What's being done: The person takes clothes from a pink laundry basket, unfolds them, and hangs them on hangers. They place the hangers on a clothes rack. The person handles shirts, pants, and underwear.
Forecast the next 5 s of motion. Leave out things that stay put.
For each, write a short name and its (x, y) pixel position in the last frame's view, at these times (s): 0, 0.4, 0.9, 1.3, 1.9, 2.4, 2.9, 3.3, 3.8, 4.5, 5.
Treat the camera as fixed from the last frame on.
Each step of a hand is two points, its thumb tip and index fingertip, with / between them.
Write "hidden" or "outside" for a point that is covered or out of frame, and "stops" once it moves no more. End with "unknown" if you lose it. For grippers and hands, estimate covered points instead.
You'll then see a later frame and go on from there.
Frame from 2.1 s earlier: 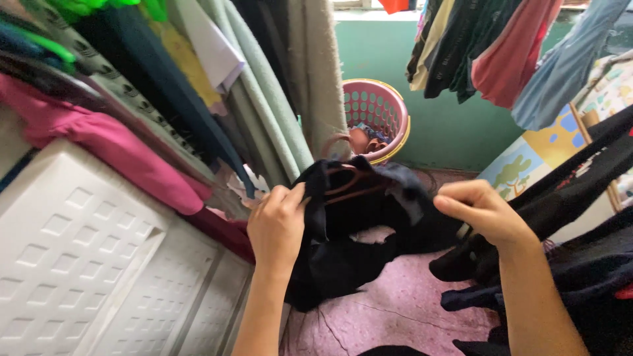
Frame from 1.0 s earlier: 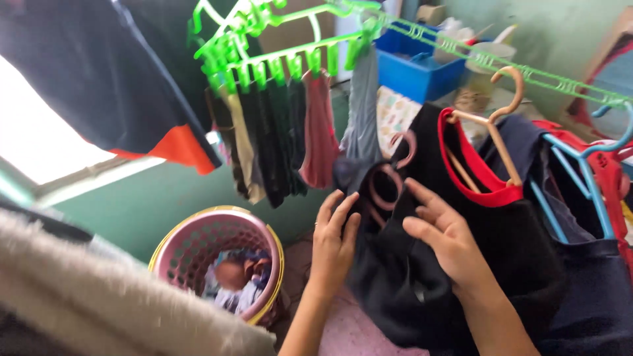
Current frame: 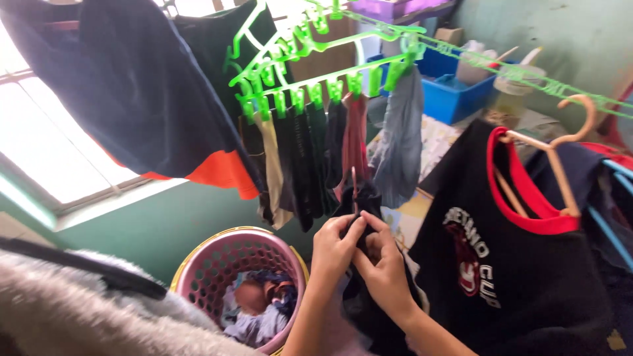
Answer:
black garment with small prints: (366, 302) (302, 307) (109, 145) (51, 108) (69, 135) (109, 195) (148, 209) stops
pink plastic hanger: (354, 198) (285, 219) (31, 73) outside hidden hidden hidden hidden hidden hidden hidden
gray leggings: hidden hidden hidden hidden hidden (202, 302) (202, 302) (202, 302) (200, 295) (243, 264) (319, 293)
left hand: (363, 218)/(365, 221) (264, 210)/(277, 214) (71, 144)/(30, 119) (25, 151)/outside (80, 167)/(48, 156) (185, 233)/(161, 229) (207, 286)/(191, 285) (227, 331)/(212, 327) (240, 345)/(221, 342) (290, 283)/(266, 274) (306, 303)/(285, 271)
right hand: (354, 245)/(363, 214) (315, 261)/(299, 221) (102, 101)/(63, 54) outside (108, 140)/(117, 142) (190, 236)/(189, 237) (230, 293)/(231, 294) (267, 343)/(265, 340) (248, 308)/(243, 315) (289, 284)/(279, 279) (337, 258)/(331, 271)

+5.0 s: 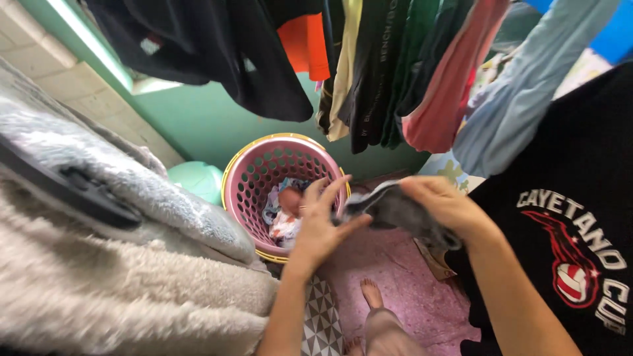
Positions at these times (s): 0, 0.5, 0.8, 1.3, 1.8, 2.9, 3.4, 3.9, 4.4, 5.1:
gray leggings: (401, 213) (398, 273) (398, 260) (330, 242) (348, 218) (372, 267) hidden hidden hidden hidden
left hand: (363, 218)/(348, 179) (372, 212)/(377, 193) (342, 202)/(368, 210) (325, 197)/(356, 194) (296, 207)/(312, 181) (301, 223)/(319, 223) outside outside unknown
right hand: (408, 183)/(395, 195) (412, 198)/(393, 200) (425, 189)/(413, 194) (355, 216)/(351, 212) (411, 186)/(394, 171) (426, 176)/(421, 188) (419, 330)/(397, 354) outside unknown

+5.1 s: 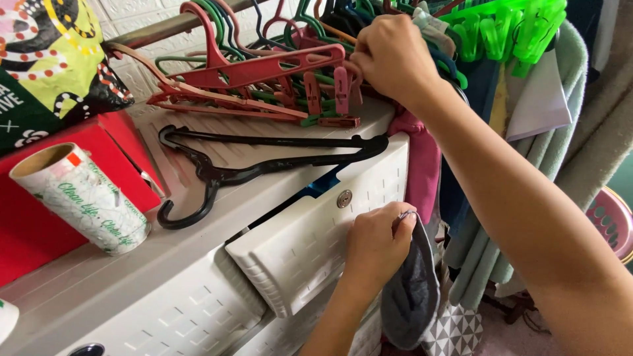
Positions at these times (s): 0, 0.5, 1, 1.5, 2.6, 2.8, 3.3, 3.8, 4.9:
gray leggings: (410, 287) (445, 269) (450, 258) (497, 283) (533, 294) (535, 292) (521, 295) (608, 321) outside
reddish plastic hanger: hidden hidden (531, 176) (604, 299) (609, 330) (608, 337) (573, 286) outside outside
left hand: (408, 217)/(414, 214) (427, 205)/(431, 205) (449, 194)/(446, 197) (489, 223)/(484, 228) (535, 236)/(531, 239) (539, 234)/(534, 239) (519, 219)/(521, 218) (560, 222)/(558, 220) outside
right hand: (356, 52)/(362, 59) (394, 54)/(403, 69) (498, 252)/(500, 252) (540, 327)/(543, 316) (548, 345)/(550, 340) (549, 342)/(550, 339) outside/(589, 352) outside outside

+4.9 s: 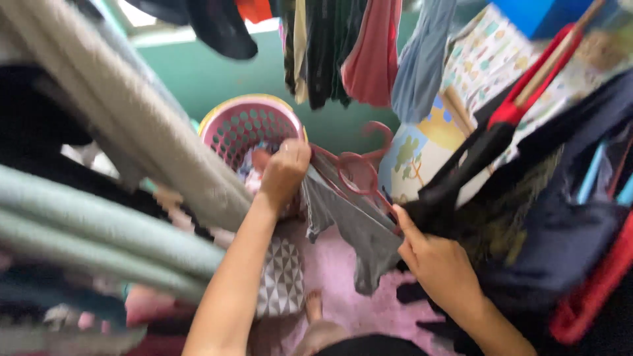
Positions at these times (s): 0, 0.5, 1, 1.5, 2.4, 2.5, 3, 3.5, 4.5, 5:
gray leggings: (356, 222) (338, 160) (290, 100) (217, 36) outside outside outside (170, 16) outside outside
reddish plastic hanger: (356, 175) (330, 125) (288, 73) outside outside outside outside hidden hidden hidden
gray-green small garment: hidden hidden hidden hidden (237, 142) (237, 142) (237, 142) (237, 142) (277, 192) (258, 145)
left hand: (296, 150)/(301, 147) (311, 113)/(316, 88) (259, 53)/(261, 52) outside outside outside outside (204, 83)/(186, 75) (238, 147)/(230, 147) (260, 161)/(242, 152)
right hand: (405, 245)/(393, 208) (373, 165)/(373, 156) (344, 124)/(346, 141) (243, 9)/outside outside outside outside (193, 79)/(189, 80) (285, 198)/(285, 201) (280, 135)/(276, 134)

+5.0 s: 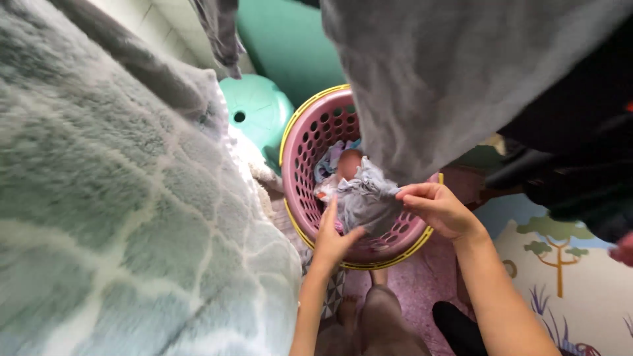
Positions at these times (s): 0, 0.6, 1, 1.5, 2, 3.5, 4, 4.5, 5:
gray-green small garment: (366, 201) (405, 207) (459, 257) (535, 269) (541, 307) (521, 247) outside outside (536, 330)
left hand: (362, 229)/(338, 195) (368, 214)/(358, 195) (387, 213)/(376, 187) (436, 271)/(434, 215) (410, 242)/(411, 227) (468, 255)/(459, 183) (510, 313)/(522, 292) (475, 294)/(498, 269) outside/(502, 349)
right hand: (405, 201)/(400, 195) (450, 200)/(458, 197) (519, 245)/(549, 210) outside outside (566, 212)/(552, 214) outside outside (607, 304)/(615, 307)

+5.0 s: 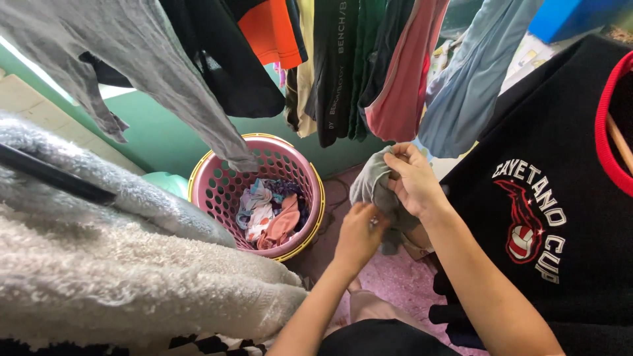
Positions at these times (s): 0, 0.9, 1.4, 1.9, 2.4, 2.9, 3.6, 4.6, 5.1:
gray-green small garment: (378, 193) (370, 244) (372, 253) (403, 280) (407, 354) (448, 349) outside outside outside
left hand: (388, 223)/(380, 221) (367, 189)/(362, 185) (374, 218)/(378, 209) (365, 275)/(365, 257) (390, 323)/(386, 313) (397, 326)/(422, 323) (340, 327)/(365, 315) (322, 296)/(329, 295) (347, 290)/(355, 282)
right hand: (385, 153)/(389, 152) (377, 232)/(392, 205) (388, 219)/(383, 210) (420, 255)/(411, 243) (440, 344)/(428, 336) outside/(455, 352) outside/(490, 343) (457, 324)/(454, 316) (434, 350)/(431, 353)

